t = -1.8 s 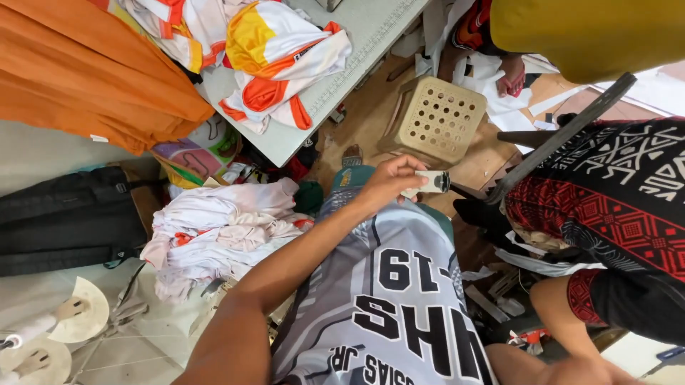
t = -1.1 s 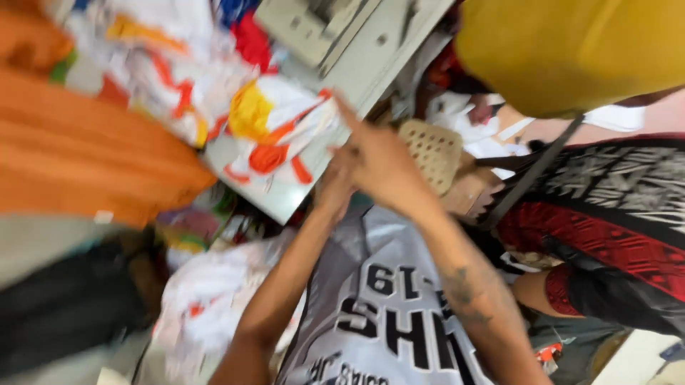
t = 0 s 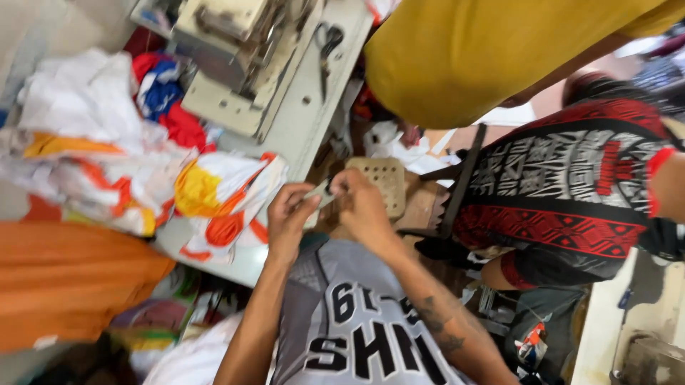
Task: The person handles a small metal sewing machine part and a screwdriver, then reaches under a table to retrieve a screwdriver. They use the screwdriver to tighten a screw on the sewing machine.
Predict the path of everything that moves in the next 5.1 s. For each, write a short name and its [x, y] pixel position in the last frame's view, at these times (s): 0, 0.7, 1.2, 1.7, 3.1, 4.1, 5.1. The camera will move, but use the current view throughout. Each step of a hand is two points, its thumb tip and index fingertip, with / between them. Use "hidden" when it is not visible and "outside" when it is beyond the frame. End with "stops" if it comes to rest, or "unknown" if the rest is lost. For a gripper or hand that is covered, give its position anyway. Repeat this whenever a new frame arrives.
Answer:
small grey needle packet: [319, 196] [319, 202] [321, 196] [318, 197] [327, 213] stops
thin sewing machine needle: hidden hidden [397, 179] [406, 209] [387, 251] [397, 250] [392, 246]
left hand: [316, 197]/[310, 189] [317, 201]/[313, 190] [312, 197]/[307, 188] [311, 197]/[307, 188] [322, 211]/[321, 208] stops
right hand: [335, 188]/[333, 185] [338, 199]/[334, 192] [409, 175]/[405, 175] [428, 210]/[429, 205] [407, 241]/[407, 238] [409, 239]/[405, 238] [406, 235]/[405, 233]

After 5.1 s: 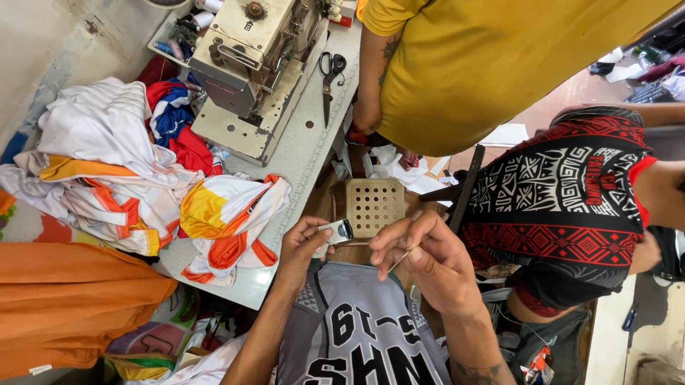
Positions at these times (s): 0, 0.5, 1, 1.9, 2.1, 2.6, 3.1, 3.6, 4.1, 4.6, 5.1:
small grey needle packet: [335, 232] [336, 232] [336, 233] [342, 218] [342, 218] [332, 217] [327, 216] [327, 216] [330, 216] [339, 217] [342, 215]
thin sewing machine needle: [398, 262] [399, 263] [389, 260] [386, 225] [392, 217] [427, 190] [428, 192] [440, 193] [526, 43] stops
left hand: [331, 231]/[329, 224] [332, 230]/[331, 223] [333, 231]/[330, 224] [339, 223]/[331, 220] [337, 223]/[336, 219] [329, 221]/[326, 220] [324, 219]/[322, 217] [323, 219]/[320, 216] [325, 220]/[322, 218] [332, 220]/[331, 218] [336, 218]/[334, 216]
right hand: [412, 252]/[411, 249] [416, 260]/[416, 250] [406, 253]/[405, 251] [403, 223]/[401, 225] [407, 216]/[403, 218] [437, 190]/[430, 193] [444, 190]/[438, 196] [443, 191]/[441, 198] [441, 199]/[433, 204] [419, 207]/[411, 212] [404, 207]/[396, 212]

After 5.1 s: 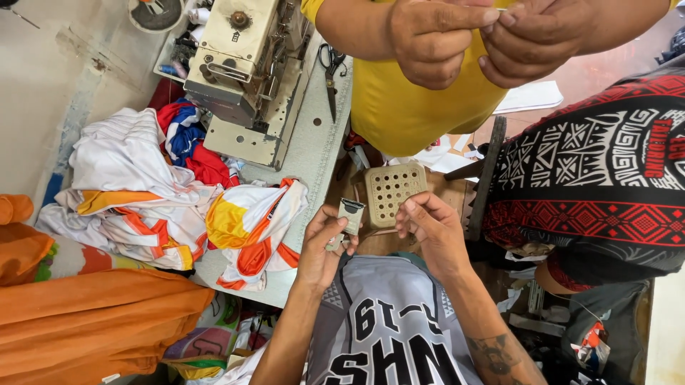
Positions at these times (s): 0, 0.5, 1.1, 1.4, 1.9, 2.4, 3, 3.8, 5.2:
small grey needle packet: [350, 216] [353, 214] [352, 213] [357, 216] [360, 222] [362, 225] [363, 225] [370, 230] [369, 229]
left hand: [344, 221]/[342, 218] [347, 218]/[345, 216] [347, 218]/[344, 216] [351, 221]/[346, 218] [356, 226]/[349, 222] [358, 228]/[351, 223] [360, 228]/[355, 219] [368, 236]/[365, 223] [359, 232]/[360, 222]
right hand: [411, 203]/[403, 208] [405, 203]/[399, 209] [394, 204]/[391, 204] [386, 208]/[380, 197] [378, 219]/[374, 215] [378, 222]/[376, 218] [378, 226]/[376, 220] [376, 228]/[388, 224] [385, 230]/[385, 209]

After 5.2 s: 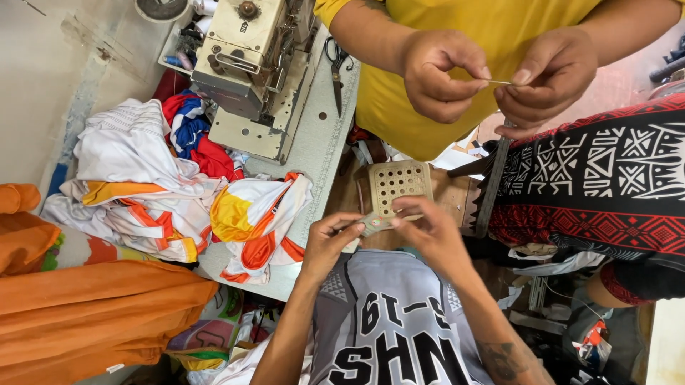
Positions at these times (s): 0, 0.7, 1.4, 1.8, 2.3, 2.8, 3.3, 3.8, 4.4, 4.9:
small grey needle packet: [376, 224] [382, 211] [356, 214] [356, 220] [389, 248] [432, 253] [432, 253] [423, 259] [438, 271] [509, 319]
thin sewing machine needle: [501, 82] hidden hidden hidden [417, 226] hidden hidden hidden hidden hidden
left hand: [365, 227]/[366, 216] [374, 215]/[372, 205] [331, 191]/[365, 191] [333, 193]/[369, 205] [406, 224]/[413, 222] [405, 224]/[411, 227] [419, 260]/[421, 259] [409, 265]/[410, 265] [443, 252]/[445, 248] [537, 305]/[532, 305]
right hand: [392, 224]/[392, 204] [386, 211]/[389, 188] [431, 146]/[437, 146] [461, 190]/[459, 192] [434, 212]/[413, 216] [443, 241]/[429, 211] [430, 246]/[443, 233] [440, 256]/[422, 252] [447, 268]/[449, 252] [514, 321]/[519, 310]

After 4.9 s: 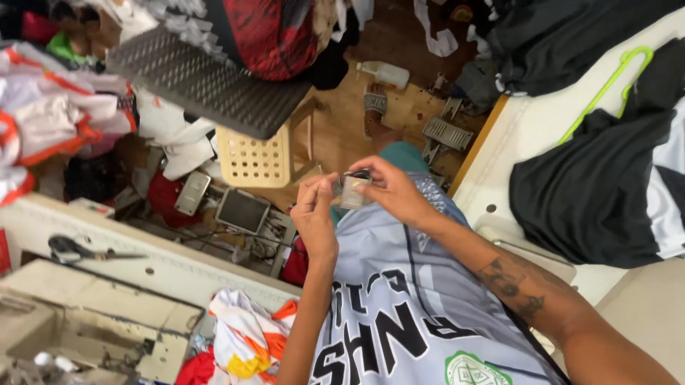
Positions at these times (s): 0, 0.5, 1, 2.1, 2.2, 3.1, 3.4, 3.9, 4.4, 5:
small grey needle packet: [354, 189] [466, 91] [487, 68] [488, 2] outside outside outside hidden hidden hidden
thin sewing machine needle: hidden [446, 70] [476, 55] hidden hidden hidden hidden hidden hidden hidden
grey plastic drawer: hidden hidden hidden outside outside [434, 5] outside [429, 14] [433, 10] outside
left hand: [330, 180]/[335, 175] [445, 74]/[450, 83] [467, 58]/[467, 68] [425, 27]/[421, 31] [424, 19]/[423, 24] [434, 0]/[442, 2] [432, 7]/[437, 11] [419, 32]/[425, 34] [415, 14]/[407, 29] [420, 7]/[422, 18]
right hand: [357, 185]/[350, 166] [461, 81]/[447, 70] [476, 64]/[466, 54] outside outside outside outside [452, 20]/[450, 17] [460, 12]/outside [457, 9]/outside

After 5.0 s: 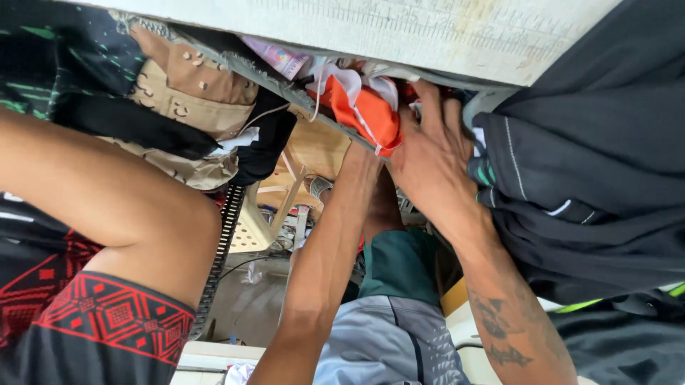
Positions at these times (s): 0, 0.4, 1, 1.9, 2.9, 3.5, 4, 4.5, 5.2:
yellow-handled screwdriver: hidden hidden hidden hidden [407, 122] [404, 135] [403, 105] [419, 98] [421, 89]
grey plastic drawer: [364, 94] [361, 91] [347, 83] stops
orange and white fabric scrap: [362, 109] [363, 106] [372, 99] [365, 96] [357, 118] [357, 105] [345, 103] [353, 93] [363, 88]
left hand: [358, 81]/[362, 103] [357, 76]/[376, 93] [354, 142]/[359, 145] [378, 173]/[394, 142] [365, 210]/[383, 173] [375, 193]/[388, 162] [363, 189]/[377, 174] [371, 173]/[386, 171] [389, 135]/[394, 125]
right hand: [400, 150]/[400, 119] [415, 127]/[415, 104] [416, 106]/[422, 102] [432, 80]/[435, 89] [433, 130]/[413, 116] [437, 144]/[401, 109] [421, 115]/[422, 110] [428, 122]/[441, 72] [430, 109]/[424, 83]

